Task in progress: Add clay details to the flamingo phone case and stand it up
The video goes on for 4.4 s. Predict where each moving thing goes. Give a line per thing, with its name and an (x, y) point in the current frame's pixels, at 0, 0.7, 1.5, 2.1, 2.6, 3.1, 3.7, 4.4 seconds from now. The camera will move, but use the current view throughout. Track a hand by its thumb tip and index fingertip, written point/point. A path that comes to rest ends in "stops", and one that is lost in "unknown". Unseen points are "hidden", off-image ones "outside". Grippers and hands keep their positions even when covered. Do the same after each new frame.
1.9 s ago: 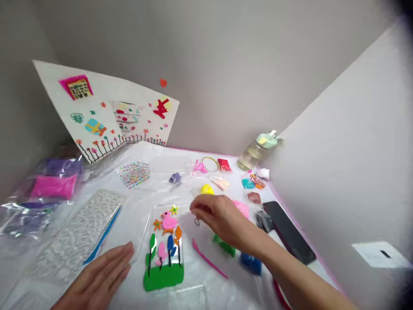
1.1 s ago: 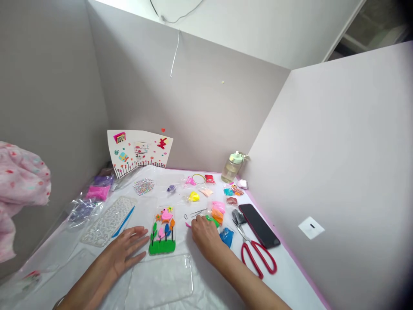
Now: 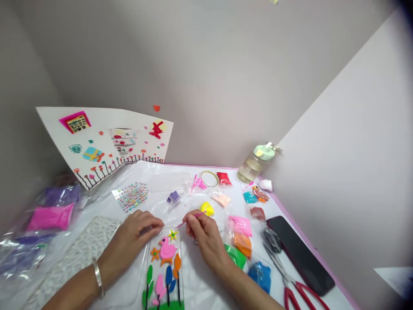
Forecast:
pink plastic sculpting tool: (187, 220) (189, 221) (187, 223) (186, 224) (188, 222) (183, 228) (181, 230) (179, 232)
right hand: (189, 214)/(184, 225) (188, 217)/(185, 232) (186, 218)/(184, 234) (185, 220)/(184, 233) (189, 217)/(185, 231) (180, 227)/(177, 237) (177, 230)/(173, 237) (177, 233)/(173, 240)

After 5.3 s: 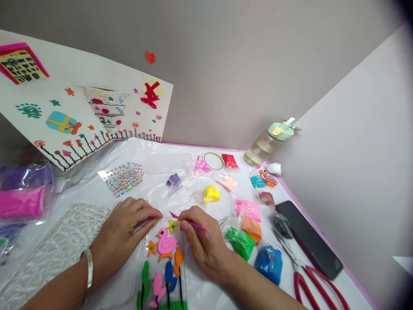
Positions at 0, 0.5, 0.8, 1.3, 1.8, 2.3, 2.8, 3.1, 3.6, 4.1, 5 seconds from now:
pink plastic sculpting tool: (189, 222) (187, 215) (187, 220) (184, 225) (180, 233) (191, 213) (189, 218) (188, 218) (185, 221) stops
right hand: (185, 223)/(178, 226) (185, 215)/(181, 222) (181, 221)/(180, 227) (182, 226)/(179, 232) (180, 237)/(176, 243) (186, 213)/(186, 217) (185, 217)/(181, 225) (185, 217)/(182, 225) (184, 220)/(178, 226) (183, 220)/(178, 227) (180, 220)/(176, 228)

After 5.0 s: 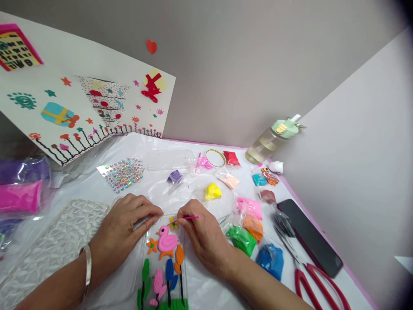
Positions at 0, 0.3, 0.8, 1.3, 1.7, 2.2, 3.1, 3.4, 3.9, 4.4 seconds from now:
pink plastic sculpting tool: (186, 218) (184, 218) (183, 217) (189, 208) (277, 217) (323, 227) (371, 228) (364, 259) (200, 263) (196, 238)
right hand: (182, 218)/(178, 225) (181, 218)/(177, 225) (180, 218)/(175, 226) (187, 207)/(186, 215) (274, 207)/(248, 217) (304, 239)/(311, 220) (378, 222)/(343, 218) outside/(341, 238) (195, 260)/(188, 269) (201, 238)/(192, 246)

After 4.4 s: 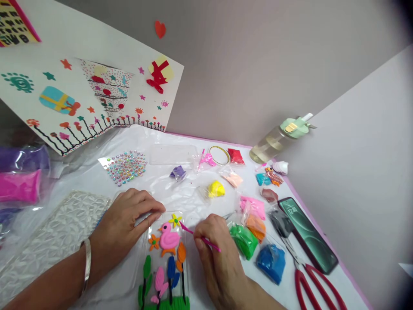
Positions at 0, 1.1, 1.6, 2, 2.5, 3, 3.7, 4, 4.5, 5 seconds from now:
pink plastic sculpting tool: (199, 237) (196, 238) (203, 237) (197, 239) (194, 240) (193, 239) (190, 239) (192, 238) (190, 237) (202, 215)
right hand: (205, 237)/(195, 245) (205, 249)/(193, 249) (207, 239)/(199, 246) (200, 241)/(190, 249) (195, 242)/(186, 248) (196, 241)/(186, 248) (192, 242)/(185, 248) (194, 241)/(185, 247) (190, 240)/(183, 246) (203, 217)/(199, 223)

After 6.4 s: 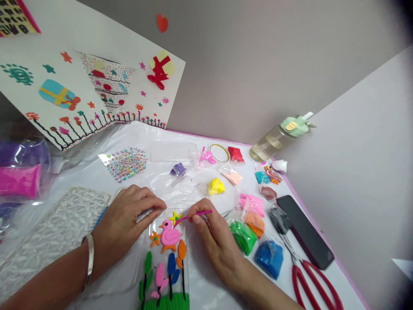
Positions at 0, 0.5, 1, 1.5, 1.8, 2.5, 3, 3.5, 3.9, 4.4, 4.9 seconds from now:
clear phone case with clay flamingo and flowers: (165, 259) (165, 259) (165, 266) (161, 287) (141, 301) (201, 147) (189, 111) (187, 120) stops
pink plastic sculpting tool: (194, 215) (204, 215) (217, 214) (200, 225) (196, 235) (239, 135) (223, 130) (213, 127) (208, 125) hidden hidden
left hand: (163, 209)/(167, 210) (163, 209)/(165, 210) (159, 204)/(159, 207) (155, 201)/(154, 201) (153, 202)/(152, 202) (134, 184)/(143, 178) (141, 185)/(148, 180) (146, 186)/(152, 182) (145, 187)/(150, 182) (148, 189)/(152, 185) (144, 188)/(146, 182)
right hand: (197, 213)/(190, 223) (207, 213)/(200, 222) (229, 202)/(219, 215) (184, 230)/(191, 244) (180, 248)/(186, 253) (220, 132)/(221, 141) (200, 105)/(196, 107) (196, 115)/(193, 117) (195, 124)/(193, 126) (188, 140)/(191, 142) (162, 159)/(167, 154)

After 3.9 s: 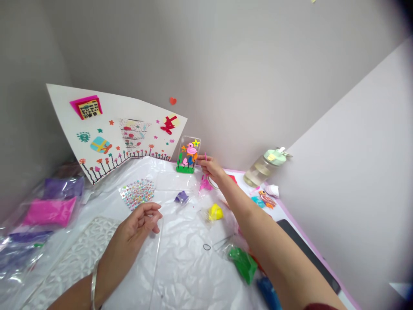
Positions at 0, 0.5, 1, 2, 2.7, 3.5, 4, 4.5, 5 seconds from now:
pink plastic sculpting tool: (206, 158) hidden hidden hidden hidden outside outside outside outside
blue plastic sculpting tool: (109, 247) (109, 247) (109, 247) (109, 247) (109, 247) (109, 238) (107, 244) outside outside
right hand: (195, 157)/(194, 158) (190, 171)/(193, 172) (169, 187)/(173, 183) outside outside outside outside unknown

